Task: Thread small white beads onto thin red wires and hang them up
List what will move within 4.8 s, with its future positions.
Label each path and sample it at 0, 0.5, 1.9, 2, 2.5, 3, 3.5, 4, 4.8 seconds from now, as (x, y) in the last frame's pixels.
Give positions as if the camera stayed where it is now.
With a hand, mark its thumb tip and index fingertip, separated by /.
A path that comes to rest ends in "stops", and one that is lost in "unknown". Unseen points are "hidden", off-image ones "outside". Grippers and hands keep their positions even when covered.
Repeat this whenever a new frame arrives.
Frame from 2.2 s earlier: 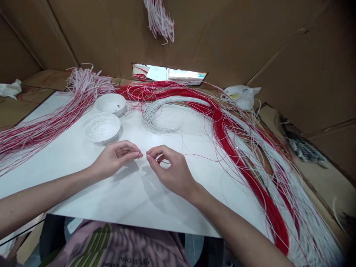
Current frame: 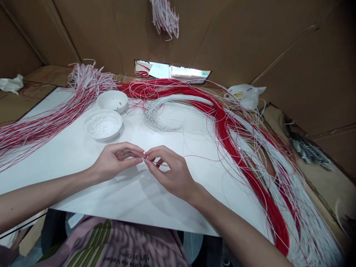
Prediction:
thin red wire with white beads: (145, 156) (144, 159) (148, 154) (149, 153) (149, 151) (147, 155) stops
left hand: (143, 161)/(143, 154) (140, 160)/(142, 158) (144, 154)/(146, 152) (144, 153)/(147, 147) (145, 151)/(146, 152) (143, 156)/(143, 154) stops
right hand: (150, 161)/(147, 164) (147, 160)/(145, 163) (152, 156)/(150, 159) (153, 156)/(152, 158) (154, 153)/(151, 155) (152, 161)/(151, 163) (153, 161)/(153, 166) stops

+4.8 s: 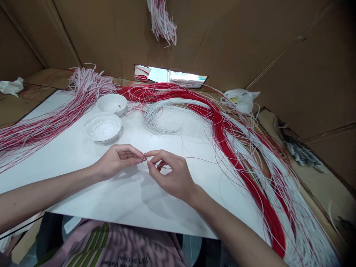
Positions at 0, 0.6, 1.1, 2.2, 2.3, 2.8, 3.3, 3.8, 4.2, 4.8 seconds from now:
thin red wire with white beads: (146, 158) (146, 160) (145, 161) (146, 154) (145, 154) (145, 157) (147, 155) (154, 158) (153, 154) (154, 146)
left hand: (142, 161)/(142, 159) (142, 164)/(144, 157) (140, 165)/(145, 163) (136, 151)/(137, 152) (136, 151)/(138, 151) (140, 160)/(147, 157) (139, 154)/(140, 152) (137, 151)/(138, 151) (136, 151)/(138, 149) (139, 155)/(141, 150)
right hand: (151, 164)/(152, 169) (150, 165)/(149, 170) (148, 167)/(147, 171) (155, 162)/(149, 160) (150, 161)/(147, 161) (145, 162)/(141, 162) (152, 163)/(146, 156) (166, 156)/(164, 158) (166, 150)/(165, 152) (169, 144)/(169, 145)

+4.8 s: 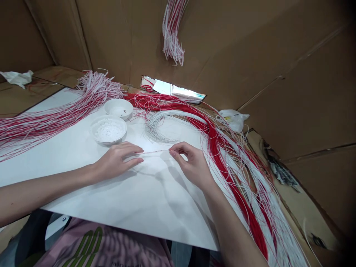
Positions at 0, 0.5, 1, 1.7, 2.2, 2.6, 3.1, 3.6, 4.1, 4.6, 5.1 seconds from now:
thin red wire with white beads: (157, 151) (155, 155) (154, 156) (153, 157) (151, 159) (150, 160) (151, 161) (149, 161) (148, 163) (147, 164) (150, 161)
left hand: (141, 159)/(144, 154) (139, 159)/(144, 158) (139, 161)/(141, 160) (142, 162)/(145, 158) (138, 163)/(141, 161) (140, 164)/(145, 163) (142, 165)/(147, 161) (141, 167)/(145, 163) (141, 167)/(144, 164) (140, 168)/(143, 166) (141, 163)/(144, 162)
right hand: (171, 151)/(170, 152) (165, 154)/(165, 156) (165, 154)/(165, 157) (162, 157)/(162, 159) (160, 158)/(160, 161) (156, 160)/(156, 162) (155, 161)/(155, 163) (155, 161)/(154, 164) (152, 163)/(152, 165) (150, 165)/(152, 165) (155, 162)/(159, 163)

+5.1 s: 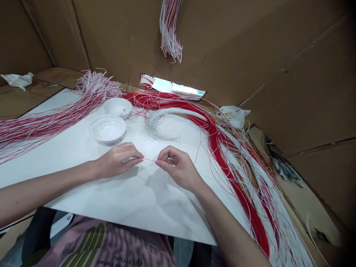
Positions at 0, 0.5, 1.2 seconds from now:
left hand: (141, 161)/(144, 161) (142, 170)/(143, 172) (147, 158)/(145, 167)
right hand: (155, 160)/(159, 161) (159, 160)/(155, 163) (146, 167)/(147, 160)

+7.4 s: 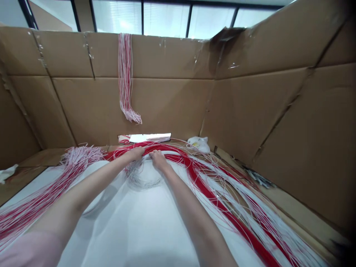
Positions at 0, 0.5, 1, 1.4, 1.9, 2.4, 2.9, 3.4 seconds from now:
thin pale red-white wire: hidden hidden hidden hidden (146, 141) (149, 125) (134, 136) (126, 142)
left hand: (148, 156)/(147, 154) (145, 156)/(144, 153) (143, 156)/(142, 153) (142, 152)/(140, 150) (143, 139)/(143, 140) (141, 137)/(138, 141) (121, 143)/(117, 146) (110, 149)/(107, 152)

